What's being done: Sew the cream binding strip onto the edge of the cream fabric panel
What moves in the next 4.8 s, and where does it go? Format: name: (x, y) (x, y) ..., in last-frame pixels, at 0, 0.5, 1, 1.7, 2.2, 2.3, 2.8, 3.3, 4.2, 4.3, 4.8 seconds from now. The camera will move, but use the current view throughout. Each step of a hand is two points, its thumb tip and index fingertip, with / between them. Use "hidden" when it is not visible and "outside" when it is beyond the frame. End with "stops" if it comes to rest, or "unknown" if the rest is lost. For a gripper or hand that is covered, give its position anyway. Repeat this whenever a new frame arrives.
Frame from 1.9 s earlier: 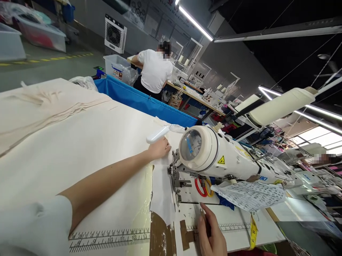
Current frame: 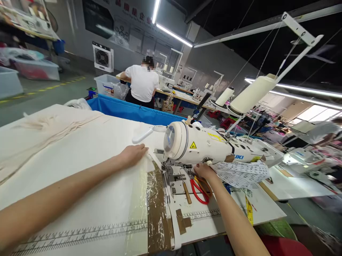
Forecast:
cream fabric panel with binding: (140, 151) (136, 153) (135, 151) (126, 171) (115, 195) (117, 193) (121, 189) (121, 184) (121, 188) (121, 187) (120, 186)
small flat metal tool: hidden hidden hidden (191, 181) (172, 190) (167, 192) (138, 205) (131, 185) (135, 200) (134, 193) (131, 194)
left hand: (142, 155)/(145, 152) (129, 164)/(134, 165) (136, 158)/(137, 149) unknown
right hand: (191, 166)/(193, 162) (192, 166)/(194, 163) (191, 173)/(194, 175) (192, 181)/(193, 184) unknown

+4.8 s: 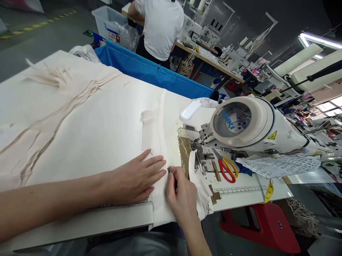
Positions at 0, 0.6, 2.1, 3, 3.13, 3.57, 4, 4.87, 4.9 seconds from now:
cream fabric panel with binding: (158, 161) (159, 159) (158, 156) (156, 155) (156, 155) (157, 154) (157, 154) (152, 147) (152, 147)
small flat metal tool: (170, 171) (178, 187) (178, 194) (169, 172) (173, 182) (175, 183) (176, 190) (171, 175) (171, 175)
left hand: (155, 188)/(166, 174) (156, 189)/(167, 175) (153, 193)/(166, 178) (154, 190)/(165, 175) (154, 191)/(165, 176) (154, 198)/(168, 183) (154, 199)/(168, 186) (155, 192)/(166, 179) (155, 193)/(166, 179)
right hand: (173, 174)/(168, 171) (181, 190)/(177, 186) (182, 199)/(176, 196) (173, 177)/(167, 176) (177, 185)/(170, 184) (180, 187)/(174, 185) (180, 196)/(173, 194) (175, 179)/(169, 175) (175, 178)/(168, 175)

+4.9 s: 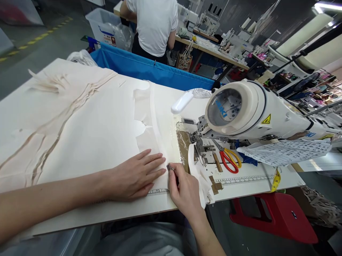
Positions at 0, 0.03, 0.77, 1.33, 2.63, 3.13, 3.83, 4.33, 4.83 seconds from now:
cream fabric panel with binding: (150, 142) (150, 142) (149, 141) (149, 143) (144, 132) (144, 131) (145, 133) (145, 132) (141, 127)
small flat metal tool: (169, 168) (169, 168) (175, 172) (169, 170) (162, 148) (175, 148) (165, 156) (172, 170) (167, 144)
left hand: (154, 185)/(166, 172) (155, 185)/(165, 172) (154, 179)/(165, 168) (155, 185)/(164, 172) (152, 167)/(159, 154) (151, 167)/(160, 154) (152, 173)/(161, 159) (151, 171)/(160, 158) (153, 162)/(160, 150)
right hand: (174, 171)/(168, 168) (173, 171)/(167, 168) (180, 175)/(174, 173) (173, 174)/(167, 171) (164, 150)/(160, 149) (175, 150)/(173, 150) (168, 158)/(164, 156) (175, 171)/(170, 170) (169, 147)/(166, 146)

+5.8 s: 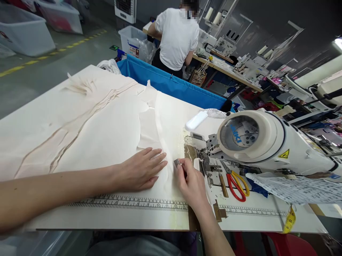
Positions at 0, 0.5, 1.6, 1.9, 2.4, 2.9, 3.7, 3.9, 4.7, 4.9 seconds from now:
cream fabric panel with binding: (152, 135) (152, 134) (153, 136) (153, 137) (147, 132) (146, 129) (148, 132) (148, 131) (148, 124) (149, 125)
small flat metal tool: (176, 163) (171, 158) (172, 164) (176, 172) (167, 155) (164, 146) (168, 153) (167, 152) (166, 141) (163, 144)
left hand: (158, 176)/(166, 162) (157, 178)/(167, 164) (158, 178)/(169, 167) (158, 178)/(170, 167) (154, 159)/(161, 149) (155, 161)/(161, 151) (156, 167)/(164, 156) (156, 167)/(163, 155) (154, 158)/(161, 147) (154, 159)/(161, 147)
right hand: (180, 166)/(175, 166) (174, 161)/(169, 159) (175, 167)/(170, 166) (178, 175)/(174, 175) (172, 158)/(168, 158) (166, 148)/(163, 148) (171, 154)/(167, 154) (170, 154)/(166, 154) (169, 143)/(166, 143) (167, 146)/(165, 145)

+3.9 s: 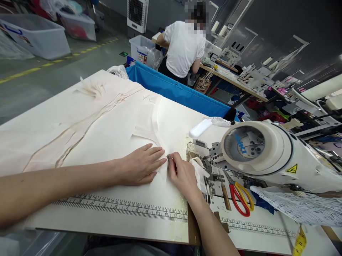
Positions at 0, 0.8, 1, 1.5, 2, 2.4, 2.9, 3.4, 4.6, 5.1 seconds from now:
cream fabric panel with binding: (151, 135) (152, 129) (152, 129) (153, 130) (155, 129) (155, 130) (156, 130) (154, 130) (155, 133) (156, 134)
small flat metal tool: (169, 157) (169, 146) (166, 149) (168, 152) (168, 152) (167, 151) (174, 158) (167, 145) stops
left hand: (157, 172)/(165, 161) (156, 163)/(163, 152) (156, 163)/(163, 152) (156, 164)/(163, 153) (157, 162)/(165, 154) (157, 163)/(165, 155) (157, 162)/(165, 155) (155, 160)/(162, 150) stops
right hand: (172, 160)/(168, 160) (171, 149)/(168, 148) (169, 151)/(167, 150) (171, 155)/(168, 156) (171, 154)/(168, 155) (171, 153)/(168, 153) (178, 160)/(175, 161) (170, 147)/(166, 148) (169, 150)/(166, 150) (169, 149)/(167, 150)

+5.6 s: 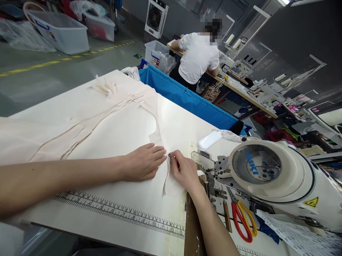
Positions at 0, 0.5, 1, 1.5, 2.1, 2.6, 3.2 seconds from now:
small flat metal tool: (170, 156) (175, 163) (172, 158) (177, 166) (173, 164) (179, 170) (177, 170)
left hand: (159, 168)/(167, 160) (161, 169)/(170, 163) (162, 171)/(171, 162) (162, 172)/(170, 164) (162, 178)/(172, 169) (164, 178)/(173, 169) (163, 181)/(175, 172)
right hand: (174, 159)/(171, 159) (179, 166)/(174, 167) (175, 160)/(171, 159) (180, 169)/(176, 170) (177, 166)/(172, 166) (184, 172)/(180, 174) (182, 173)/(177, 173)

